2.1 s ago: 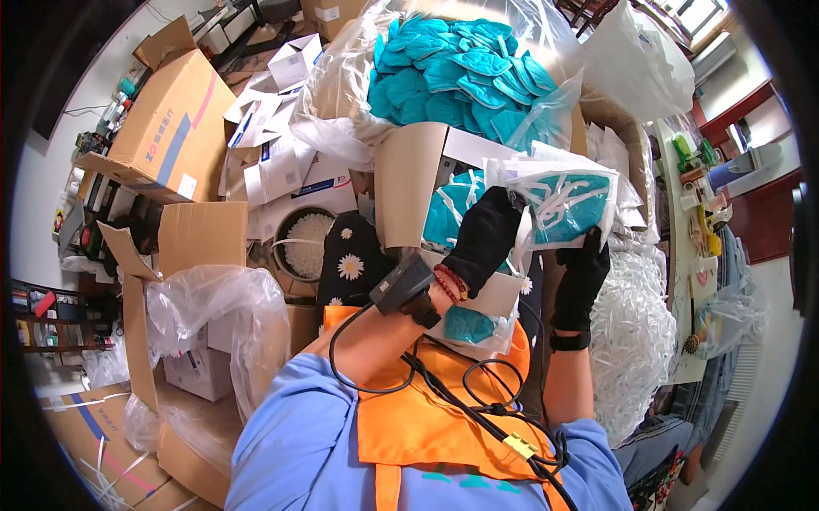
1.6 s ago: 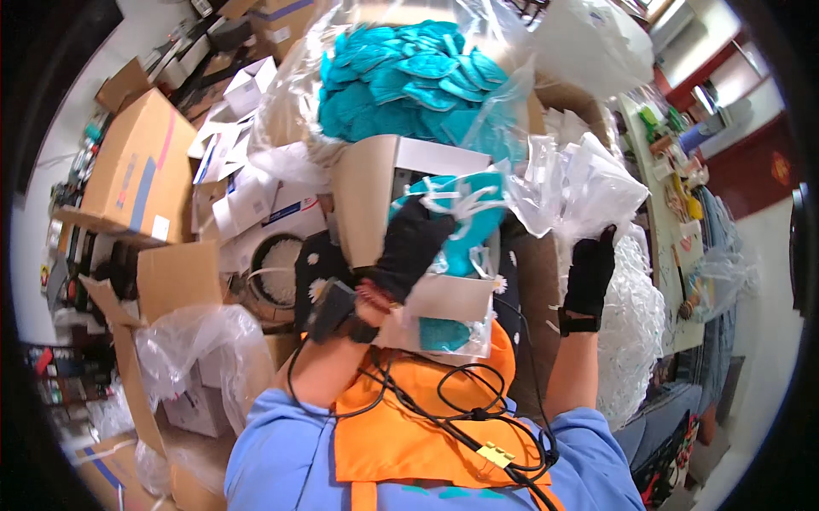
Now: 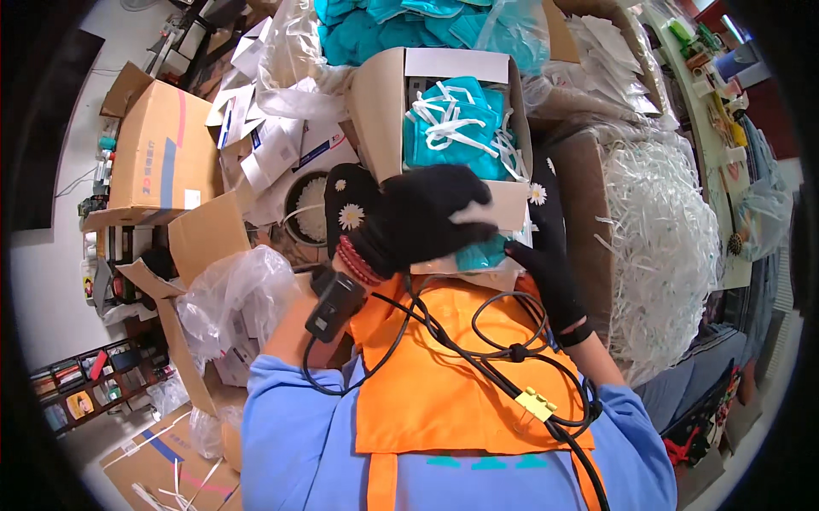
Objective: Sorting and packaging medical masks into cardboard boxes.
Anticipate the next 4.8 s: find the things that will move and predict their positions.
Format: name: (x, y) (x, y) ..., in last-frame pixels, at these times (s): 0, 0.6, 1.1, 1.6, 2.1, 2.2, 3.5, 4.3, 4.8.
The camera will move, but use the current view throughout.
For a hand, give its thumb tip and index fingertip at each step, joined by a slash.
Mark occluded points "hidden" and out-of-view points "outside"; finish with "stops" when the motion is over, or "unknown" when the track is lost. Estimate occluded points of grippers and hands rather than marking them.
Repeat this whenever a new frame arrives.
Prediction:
bunch of plastic mask wrappers: (479, 255) (527, 272) (647, 196) (482, 103) (511, 95) (509, 99) (496, 98) (524, 96) (558, 94)
left hand: (483, 226)/(476, 198) (463, 195)/(473, 191) (470, 167)/(471, 170) (487, 135)/(464, 70) (497, 143)/(481, 69) (487, 148)/(483, 82) (450, 117)/(432, 109) (479, 132)/(474, 117) (441, 133)/(439, 130)
right hand: (506, 253)/(518, 207) (575, 292)/(572, 267) (696, 246)/(705, 218) (511, 120)/(502, 65) (516, 131)/(552, 73) (526, 123)/(549, 73) (570, 104)/(566, 102) (594, 119)/(589, 114) (629, 126)/(621, 125)

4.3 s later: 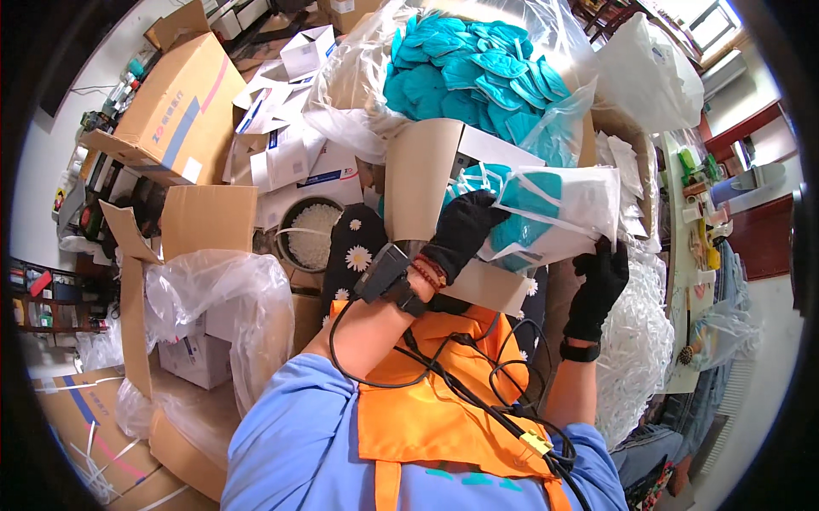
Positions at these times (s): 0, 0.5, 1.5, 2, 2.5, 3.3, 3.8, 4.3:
bunch of plastic mask wrappers: (561, 212) (586, 217) (578, 217) (566, 225) (614, 231) (592, 213) (635, 252) (589, 254)
left hand: (504, 223)/(503, 208) (470, 213)/(467, 209) (501, 237)/(494, 218) (504, 237)/(504, 220) (518, 224)/(518, 202) (519, 218)/(515, 212) (494, 215)/(488, 200) (533, 228)/(530, 209)
right hand: (600, 240)/(597, 234) (625, 251)/(618, 248) (606, 249)/(603, 247) (590, 259)/(589, 254) (629, 270)/(642, 259) (603, 251)/(613, 237) (649, 264)/(661, 254) (611, 260)/(621, 247)

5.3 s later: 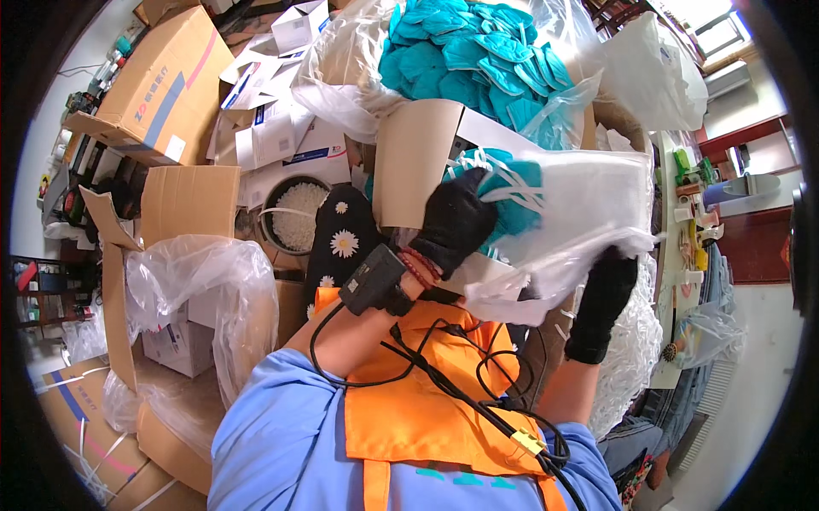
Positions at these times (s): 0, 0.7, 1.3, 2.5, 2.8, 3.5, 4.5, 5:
bunch of plastic mask wrappers: (576, 233) (594, 247) (563, 256) (594, 253) (608, 248) (661, 204) (626, 154) (621, 171)
teal folded mask: hidden hidden hidden hidden hidden (530, 208) (495, 221) (501, 216)
left hand: (493, 204)/(491, 178) (539, 218)/(540, 199) (551, 237)/(563, 207) (521, 198)/(489, 150) (512, 196)/(507, 152) (497, 214)/(512, 191) (460, 222)/(482, 194) (471, 212)/(487, 185)
right hand: (604, 250)/(614, 239) (584, 234)/(595, 218) (567, 240)/(571, 221) (568, 239)/(568, 218) (567, 241)/(562, 219) (593, 245)/(595, 234) (639, 179)/(645, 181) (542, 247)/(542, 238)

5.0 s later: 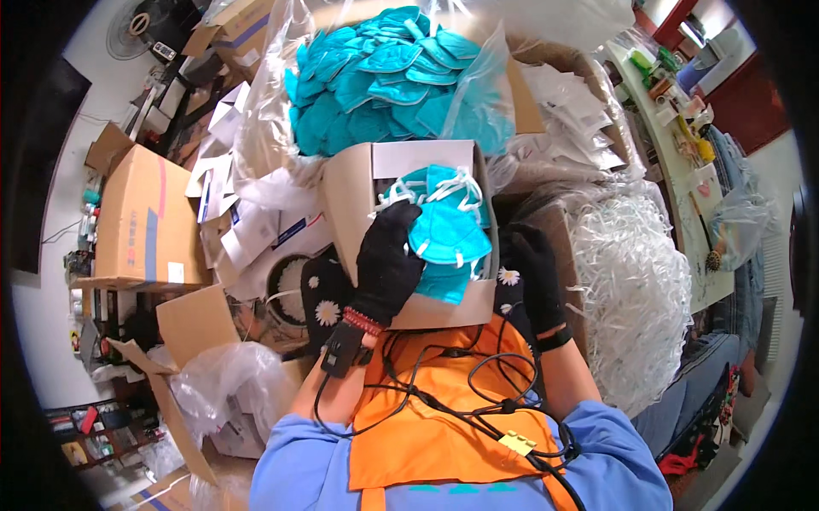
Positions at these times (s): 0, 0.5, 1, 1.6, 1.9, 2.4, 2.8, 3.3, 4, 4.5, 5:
teal folded mask: (448, 235) (440, 228) (434, 216) (480, 192) (480, 238) (457, 216) (462, 205) (508, 206) hidden hidden hidden
teal folded mask: hidden (427, 264) (436, 254) (404, 245) (451, 305) (483, 337) (490, 345) (492, 354) hidden hidden hidden
small stack of teal masks: hidden hidden hidden hidden hidden hidden hidden hidden (489, 322) (509, 290) (510, 278)
left hand: (419, 243)/(419, 213) (373, 251)/(358, 223) (421, 286)/(425, 258) (369, 234)/(369, 201) (404, 254)/(412, 239) (477, 323)/(477, 301) (487, 346)/(484, 318) (467, 336)/(474, 319) (458, 311)/(451, 294) (459, 334)/(450, 275) (458, 320)/(442, 235)
right hand: (513, 240)/(511, 230) (471, 256)/(465, 223) (476, 209)/(470, 198) (505, 174)/(504, 161) (468, 197)/(467, 193) (465, 233)/(466, 209) (497, 246)/(492, 228) (539, 214)/(537, 202) (547, 300)/(545, 249) (558, 301)/(548, 274) (568, 285)/(556, 257)

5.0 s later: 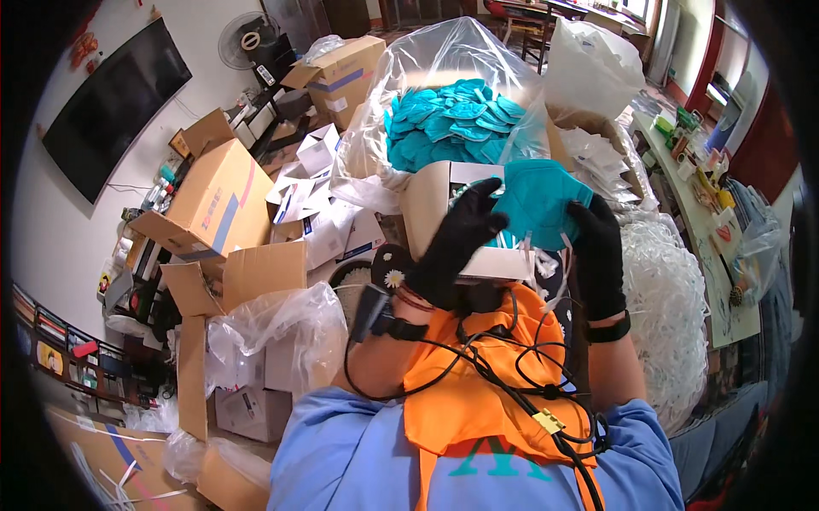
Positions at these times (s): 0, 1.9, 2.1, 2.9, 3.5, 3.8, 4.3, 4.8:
small stack of teal masks: (540, 203) (526, 221) (508, 217) (574, 254) (543, 223) (521, 221) (535, 241) (521, 227)
bunch of white elastic straps: hidden hidden hidden hidden hidden (532, 292) (567, 266) (568, 251)
left hand: (509, 217)/(499, 184) (516, 237)/(533, 232) (513, 248)/(509, 233) (567, 279)/(567, 284) (521, 280)/(534, 251) (507, 264)/(520, 230) (543, 269)/(533, 276) (521, 266)/(528, 242)
right hand: (577, 207)/(568, 194) (562, 226)/(564, 213) (519, 258)/(516, 243) (666, 219)/(666, 199) (568, 228)/(559, 218) (530, 263)/(527, 248) (590, 224)/(577, 225) (595, 210)/(583, 212)

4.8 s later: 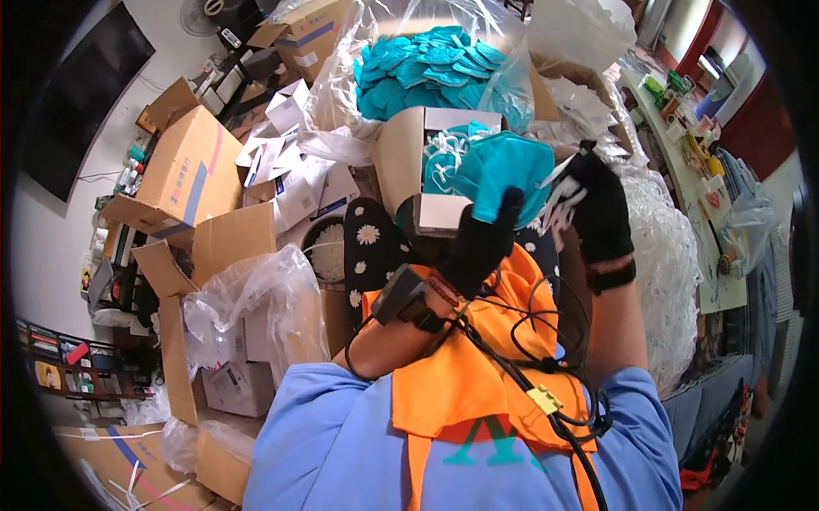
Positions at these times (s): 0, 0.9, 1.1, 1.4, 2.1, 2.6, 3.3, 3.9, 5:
small stack of teal masks: (508, 176) (532, 209) (521, 209) (500, 183) (496, 195) (498, 206) (510, 201) (535, 222) (465, 71)
bunch of white elastic straps: (559, 204) (564, 225) (565, 227) (581, 224) (555, 240) (531, 252) (534, 256) (578, 240) (544, 191)
left hand: (509, 219)/(516, 193) (538, 237)/(536, 222) (537, 234)/(528, 217) (503, 234)/(501, 193) (501, 223)/(498, 170) (467, 184)/(466, 164) (488, 201)/(502, 207) (526, 250)/(530, 230) (500, 85)/(520, 105)
right hand: (590, 163)/(577, 164) (581, 183)/(571, 176) (579, 187)/(569, 177) (549, 210)/(545, 211) (534, 213)/(529, 217) (512, 226)/(518, 212) (514, 232)/(517, 214) (602, 203)/(593, 184) (538, 200)/(529, 185)

